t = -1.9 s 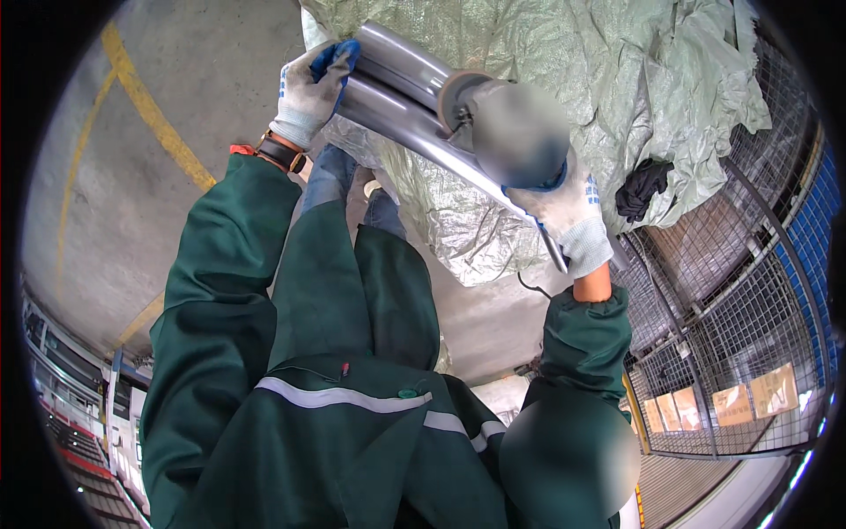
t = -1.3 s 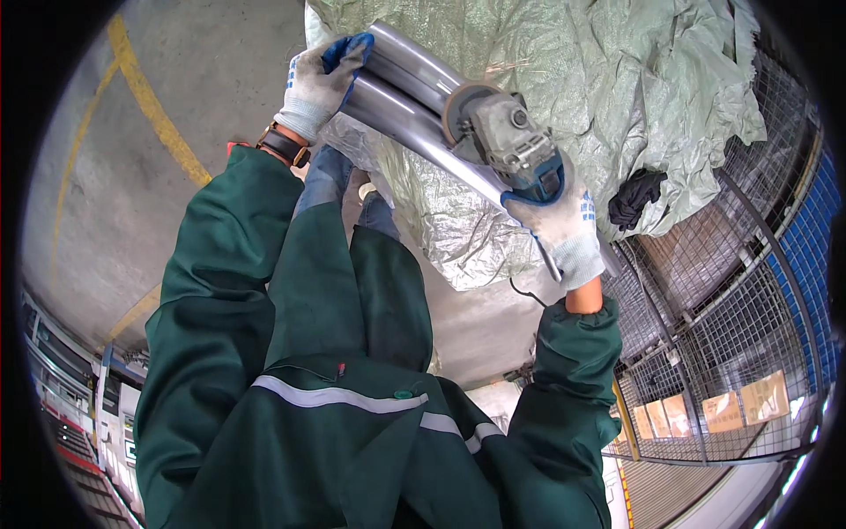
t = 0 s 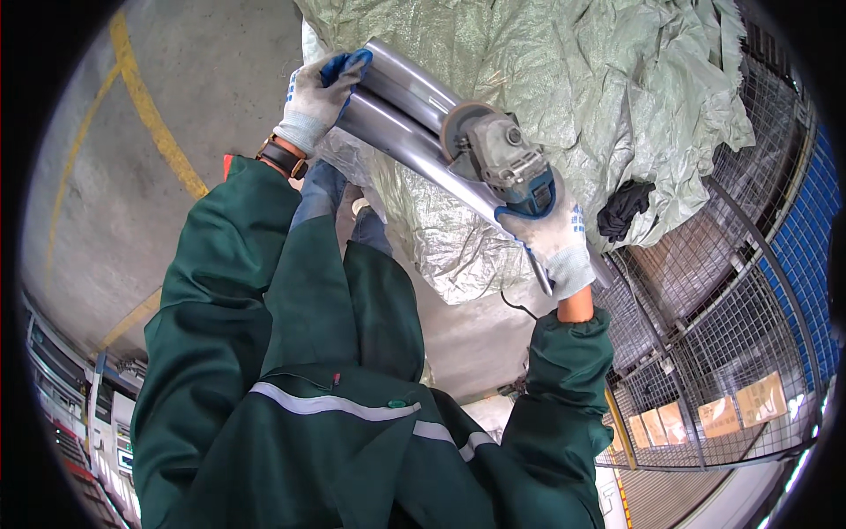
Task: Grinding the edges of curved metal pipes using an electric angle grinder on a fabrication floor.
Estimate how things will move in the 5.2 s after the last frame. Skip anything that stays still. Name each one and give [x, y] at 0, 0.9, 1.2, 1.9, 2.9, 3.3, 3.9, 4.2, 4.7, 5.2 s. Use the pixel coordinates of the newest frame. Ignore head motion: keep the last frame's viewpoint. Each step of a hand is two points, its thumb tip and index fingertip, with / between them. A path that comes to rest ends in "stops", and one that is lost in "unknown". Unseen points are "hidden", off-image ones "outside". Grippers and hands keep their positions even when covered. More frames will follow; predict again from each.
electric angle grinder: [502, 159] [494, 149] [536, 202] [537, 306] [511, 288] [487, 291] [512, 326] [522, 330] [510, 310] [504, 315]
left hand: [345, 83]/[350, 62] [337, 86]/[343, 62] [346, 78]/[340, 42] [456, 145]/[483, 107] [394, 71]/[375, 30] [431, 108]/[453, 58] [543, 211]/[560, 191] [544, 200]/[575, 182] outside [484, 152]/[525, 122]
right hand: [506, 217]/[531, 173] [496, 206]/[523, 160] [524, 253]/[554, 216] [509, 335]/[534, 314] [480, 324]/[517, 302] [459, 321]/[492, 299] [487, 349]/[505, 335] [498, 352]/[516, 340] [489, 335]/[510, 320] [484, 338]/[500, 323]

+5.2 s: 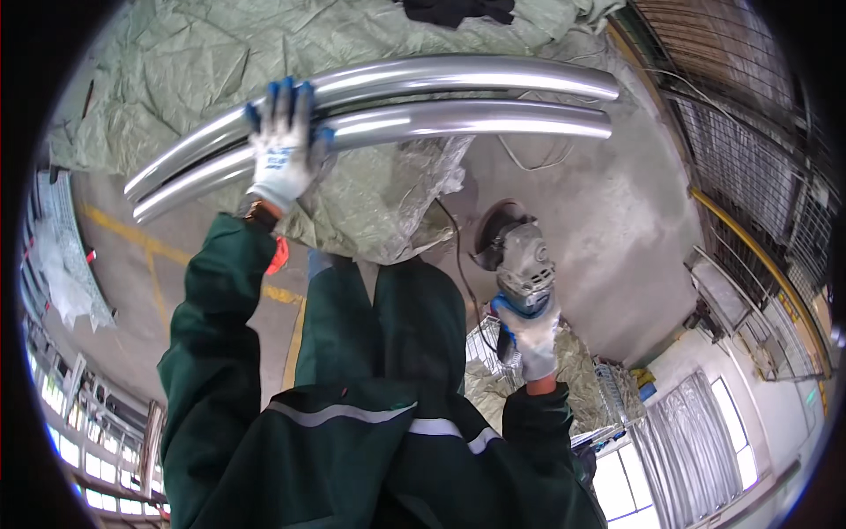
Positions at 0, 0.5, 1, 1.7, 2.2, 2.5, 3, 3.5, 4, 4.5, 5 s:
electric angle grinder: [522, 264] [548, 258] [489, 250] [443, 255] [448, 249] [431, 242] [434, 247] [442, 249] [445, 250] [453, 251] [417, 220]
shiny metal pipe: [357, 130] [357, 130] [320, 152] [351, 129] [359, 133] [379, 127] [368, 129] [349, 128] [334, 140] [356, 128] [384, 125]
left hand: [325, 131]/[306, 85] [166, 217]/[160, 220] [194, 191]/[193, 184] [211, 164]/[213, 156] [219, 176]/[222, 165] [231, 174]/[233, 166] [229, 170]/[224, 157] [220, 164]/[220, 154] [214, 184]/[211, 175] [221, 171]/[221, 161] [242, 180]/[240, 166]
right hand: [499, 306]/[527, 277] [527, 299]/[550, 266] [478, 303]/[504, 265] [433, 299]/[455, 258] [436, 299]/[454, 256] [427, 296]/[443, 253] [425, 297]/[446, 254] [430, 302]/[455, 259] [431, 302]/[453, 263] [443, 304]/[464, 263] [418, 283]/[441, 231]

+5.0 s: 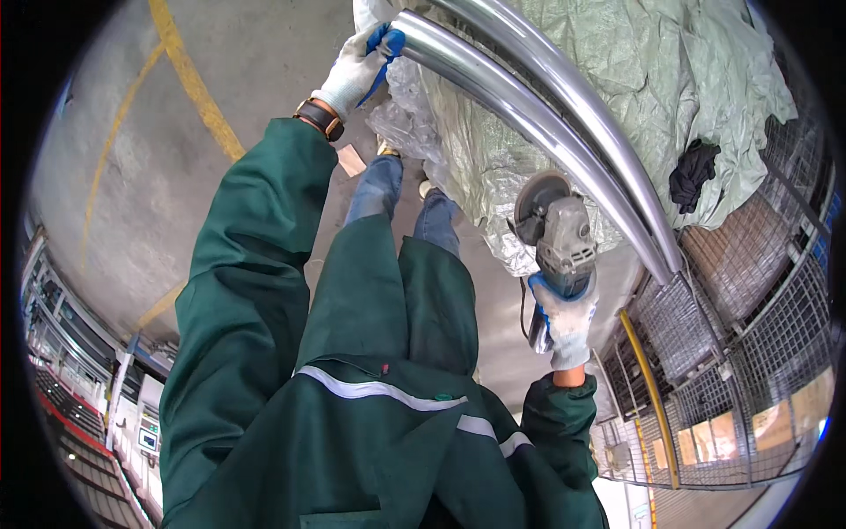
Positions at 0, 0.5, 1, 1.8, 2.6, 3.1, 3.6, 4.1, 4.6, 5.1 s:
electric angle grinder: [562, 239] [564, 162] [557, 153] [556, 151] [545, 137] [544, 142] [548, 147] [532, 136] [584, 218] [567, 247]
shiny metal pipe: [558, 139] [541, 143] [536, 142] [541, 143] [536, 134] [536, 135] [538, 137] [532, 131] [541, 137] [557, 146]
left hand: [389, 47]/[390, 30] [396, 67]/[404, 42] [401, 77]/[408, 52] [396, 69]/[403, 60] [407, 71]/[413, 65] [406, 71]/[412, 66] [399, 67]/[406, 62] [389, 61]/[398, 57] [418, 52]/[402, 24] [439, 51]/[410, 10]
right hand: [535, 286]/[569, 258] [550, 215]/[591, 172] [547, 209]/[583, 164] [547, 207]/[580, 162] [535, 193]/[570, 145] [534, 195]/[569, 146] [540, 203]/[574, 153] [528, 197]/[562, 145] [561, 264]/[594, 233] [544, 287]/[574, 259]

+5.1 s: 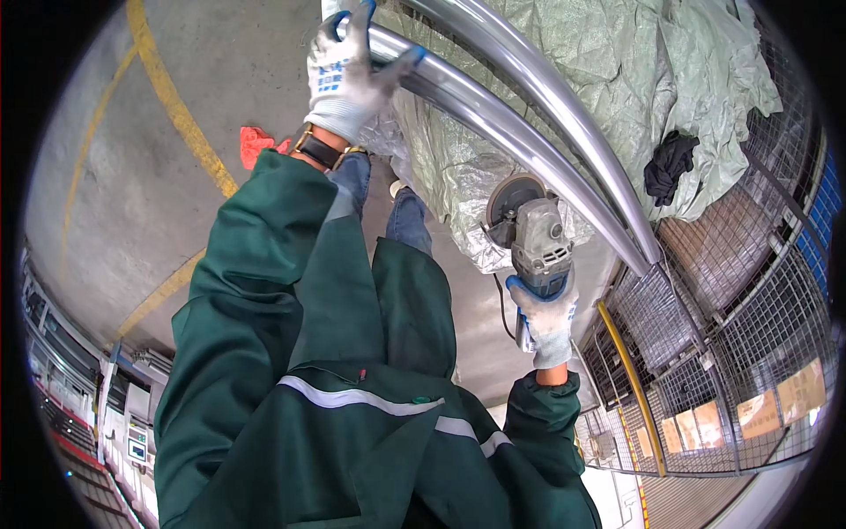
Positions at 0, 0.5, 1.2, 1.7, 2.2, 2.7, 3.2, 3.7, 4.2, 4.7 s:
electric angle grinder: [538, 242] [542, 242] [531, 277] [533, 287] [536, 280] [537, 258] [532, 172] [527, 144] [518, 136] [515, 128]
shiny metal pipe: [522, 139] [529, 143] [506, 126] [505, 122] [507, 114] [518, 120] [520, 124] [515, 129] [515, 128] [509, 124]
left hand: [398, 47]/[368, 7] [459, 110]/[476, 64] [302, 14]/outside outside [298, 7]/[309, 4] [347, 1]/[349, 7] [366, 34]/[373, 31] [380, 57]/[383, 37] [382, 58]/[383, 40] [378, 43]/[382, 42]
right hand: [514, 284]/[546, 254] [514, 284]/[548, 256] [505, 309]/[531, 290] [507, 317]/[539, 296] [506, 312]/[541, 287] [510, 295]/[546, 266] [515, 224]/[559, 179] [520, 201]/[558, 159] [511, 196]/[551, 145] [511, 191]/[551, 139]

